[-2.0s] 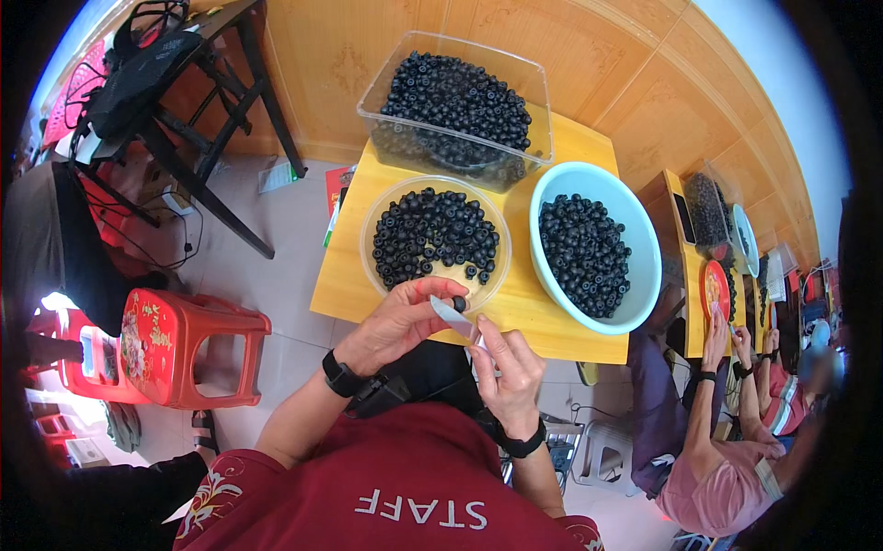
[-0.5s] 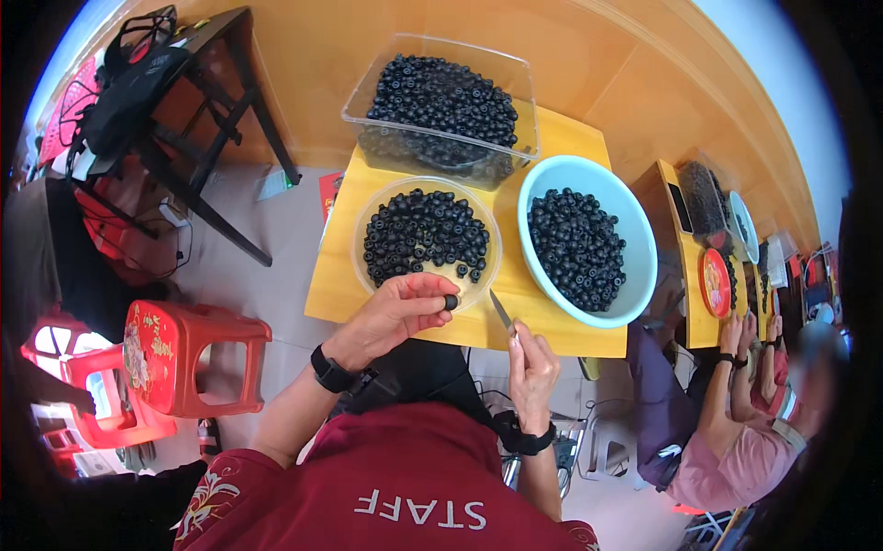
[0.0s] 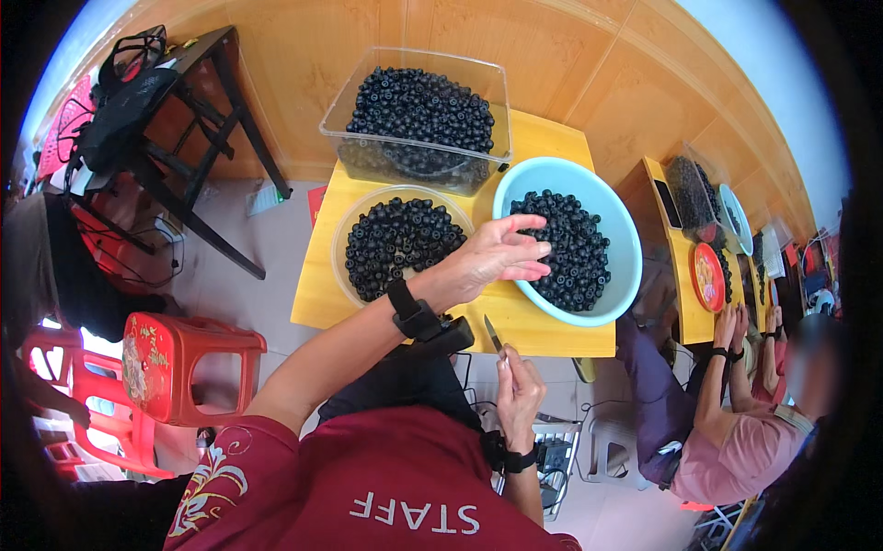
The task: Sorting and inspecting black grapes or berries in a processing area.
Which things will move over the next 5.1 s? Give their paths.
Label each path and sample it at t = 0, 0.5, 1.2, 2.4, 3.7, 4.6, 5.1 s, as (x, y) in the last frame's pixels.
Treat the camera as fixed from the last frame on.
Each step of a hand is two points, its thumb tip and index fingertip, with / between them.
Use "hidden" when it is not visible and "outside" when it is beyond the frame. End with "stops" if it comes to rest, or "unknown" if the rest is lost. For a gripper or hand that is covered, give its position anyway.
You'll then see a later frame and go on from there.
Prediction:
small paring knife: (497, 343) (485, 345) (488, 338) (435, 326) (485, 336) stops
black berry: hidden hidden (442, 280) (419, 306) (504, 256) hidden hidden
left hand: (537, 248)/(541, 240) (439, 270)/(441, 265) (438, 288)/(440, 277) (403, 310)/(414, 297) (493, 255)/(499, 249) (443, 289)/(451, 286) (425, 302)/(427, 294)
right hand: (505, 363)/(508, 348) (493, 364)/(496, 349) (495, 356)/(499, 341) (442, 345)/(446, 316) (495, 353)/(497, 339) stops

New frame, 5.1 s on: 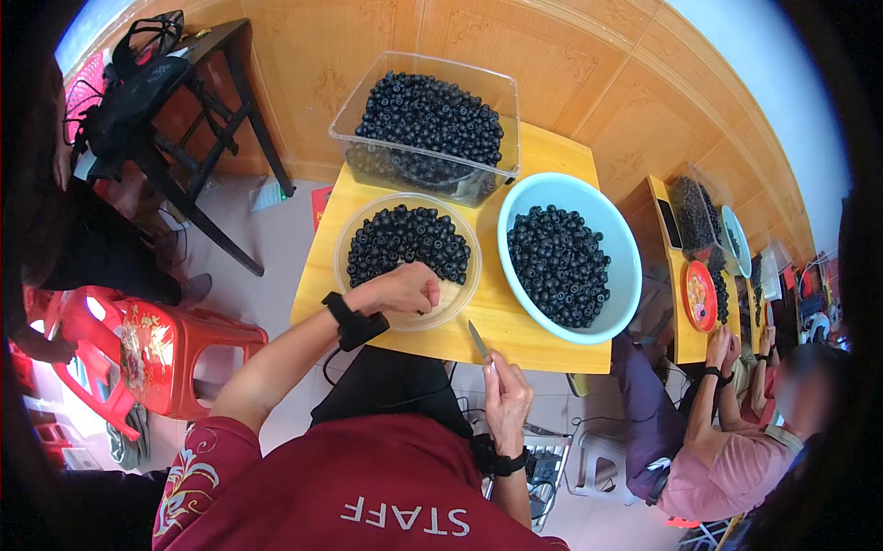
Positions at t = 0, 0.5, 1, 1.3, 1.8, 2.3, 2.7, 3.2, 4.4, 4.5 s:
small paring knife: (483, 350) (465, 325) (433, 337) (435, 338) (436, 341) (492, 332) (487, 350) (473, 347) (456, 335) (456, 337)
black berry: hidden (415, 307) (425, 318) (424, 319) (421, 322) (463, 294) hidden hidden hidden hidden
left hand: (425, 311)/(428, 303) (408, 306)/(419, 299) (411, 321)/(422, 306) (410, 321)/(418, 309) (407, 321)/(414, 312) (459, 288)/(461, 284) (490, 279)/(498, 263) (383, 298)/(388, 294) (408, 328)/(421, 312) (408, 327)/(421, 312)
right hand: (491, 369)/(494, 355) (473, 349)/(478, 329) (439, 357)/(446, 328) (439, 359)/(447, 330) (446, 355)/(451, 329) (498, 352)/(502, 338) (496, 366)/(500, 355) (480, 365)/(484, 350) (468, 358)/(472, 336) (466, 360)/(470, 336)

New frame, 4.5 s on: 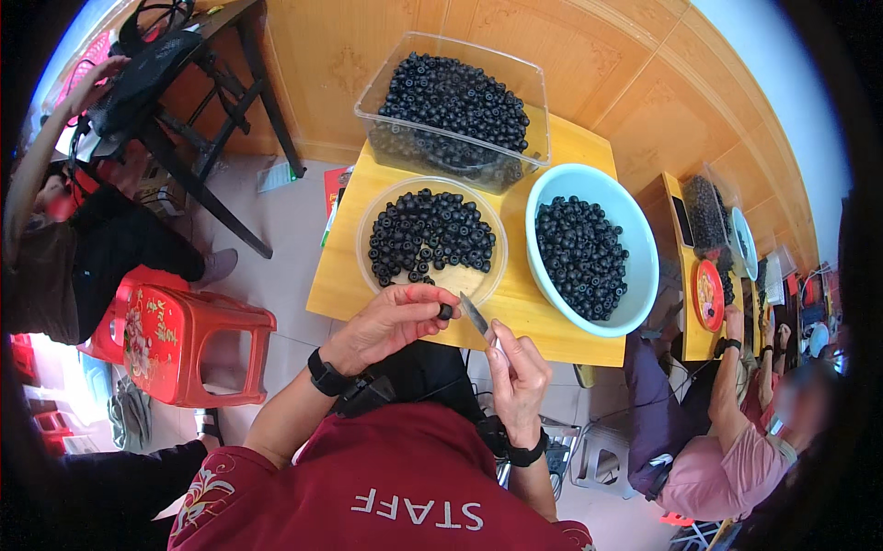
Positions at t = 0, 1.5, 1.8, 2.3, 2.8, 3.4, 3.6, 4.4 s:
small paring knife: (483, 326) (503, 328) (500, 343) (489, 343) (496, 342) (468, 334) (467, 335) (506, 317)
black berry: (446, 311) (472, 297) hidden hidden hidden hidden hidden hidden
black berry: hidden hidden hidden hidden (447, 290) (457, 311) (456, 313) (450, 333)
left hand: (437, 316)/(449, 301) (470, 293)/(472, 288) (563, 268)/(570, 247) (421, 282)/(432, 275) (440, 291)/(443, 283) (442, 309)/(454, 297) (440, 310)/(453, 300) (441, 323)/(444, 319)
right hand: (492, 350)/(497, 326) (513, 347)/(517, 332) (507, 361)/(512, 348) (497, 360)/(502, 346) (503, 360)/(508, 345) (470, 355)/(483, 327) (471, 356)/(484, 327) (512, 335)/(514, 318)

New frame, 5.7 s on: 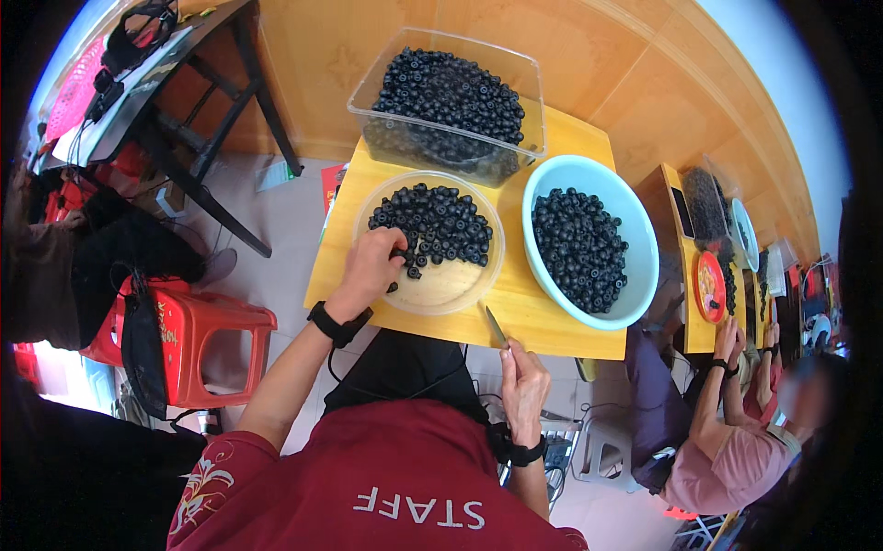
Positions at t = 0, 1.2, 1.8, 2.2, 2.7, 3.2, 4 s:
small paring knife: (501, 336) (467, 330) (469, 330) (467, 335) (514, 324) (506, 340) (499, 337)
left hand: (398, 259)/(402, 243) (442, 307)/(453, 294) (442, 309)/(448, 299) (439, 314)/(442, 306) (442, 314)/(444, 307) (467, 290)/(465, 278) (405, 275)/(412, 267)
right hand: (508, 353)/(513, 343) (473, 353)/(484, 323) (474, 352)/(484, 322) (477, 353)/(483, 324) (522, 345)/(526, 328) (513, 359)/(519, 344) (507, 357)/(513, 343)

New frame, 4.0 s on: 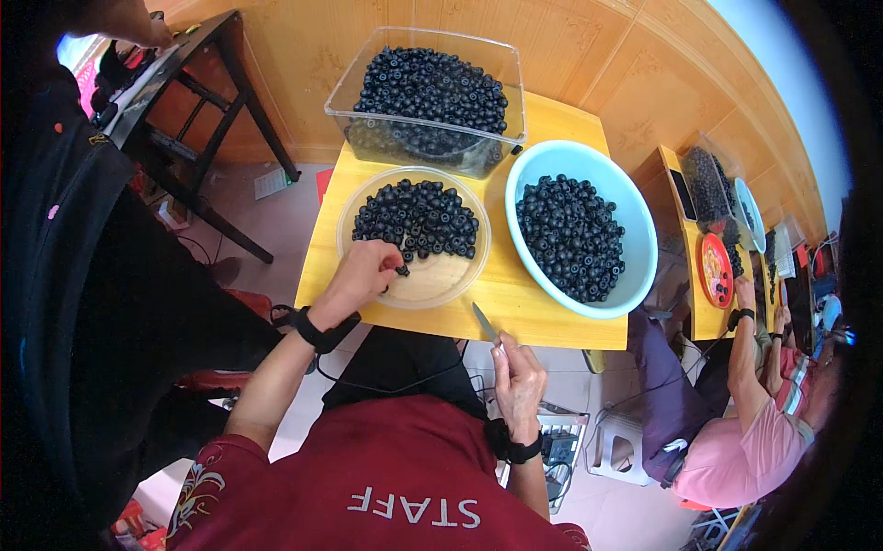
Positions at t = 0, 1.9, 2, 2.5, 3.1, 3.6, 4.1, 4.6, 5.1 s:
small paring knife: (490, 331) (455, 324) (455, 324) (509, 306) (492, 328) (500, 323) (455, 324) (472, 324) (544, 325)
black berry: hidden (444, 304) (444, 304) (436, 311) (434, 288) (445, 294) (443, 303) (442, 303) hidden
left hand: (392, 272)/(399, 263) (425, 300)/(438, 294) (425, 299)/(437, 293) (424, 306)/(435, 303) (435, 294)/(435, 277) (435, 287)/(443, 282) (427, 304)/(436, 289) (432, 299)/(439, 288) (525, 243)/(536, 228)
right hand: (499, 350)/(504, 336) (462, 347)/(471, 316) (462, 347)/(472, 315) (513, 325)/(517, 303) (502, 347)/(507, 330) (504, 348)/(511, 327) (459, 345)/(468, 316) (473, 343)/(482, 315) (543, 353)/(553, 329)

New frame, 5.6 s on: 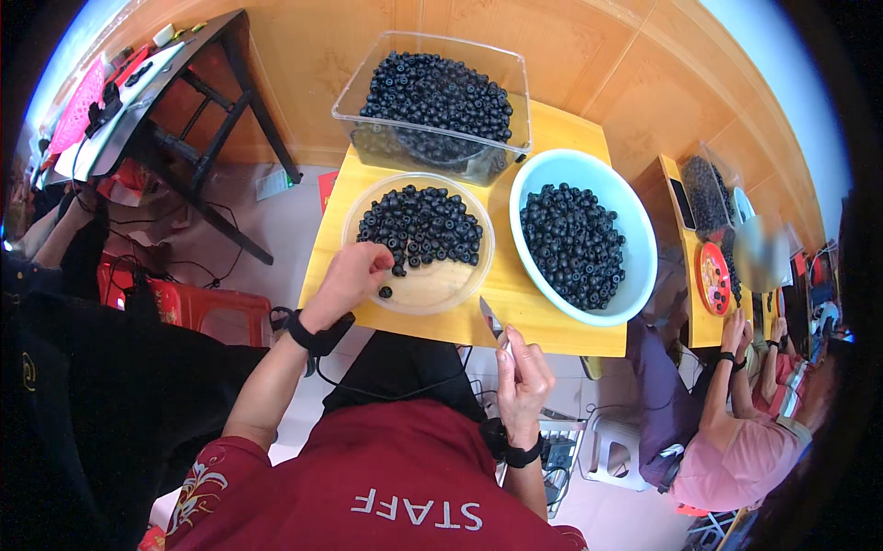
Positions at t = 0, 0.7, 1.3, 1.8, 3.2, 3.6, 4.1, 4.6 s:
small paring knife: (497, 328) (474, 328) (445, 330) (449, 329) (457, 335) (482, 315) (505, 339) (498, 337)
black berry: hidden (412, 290) (436, 307) (435, 308) (446, 317) (443, 333) hidden hidden
left hand: (382, 275)/(389, 263) (409, 286)/(417, 274) (420, 303)/(432, 293) (420, 308)/(431, 299) (430, 316)/(438, 307) (429, 322)/(437, 316) (555, 260)/(562, 240) (383, 279)/(383, 274)
right hand: (505, 353)/(510, 332) (482, 350)/(492, 329) (449, 349)/(457, 321) (458, 345)/(463, 318) (463, 358)/(473, 328) (487, 340)/(494, 318) (514, 358)/(519, 344) (506, 352)/(511, 342)

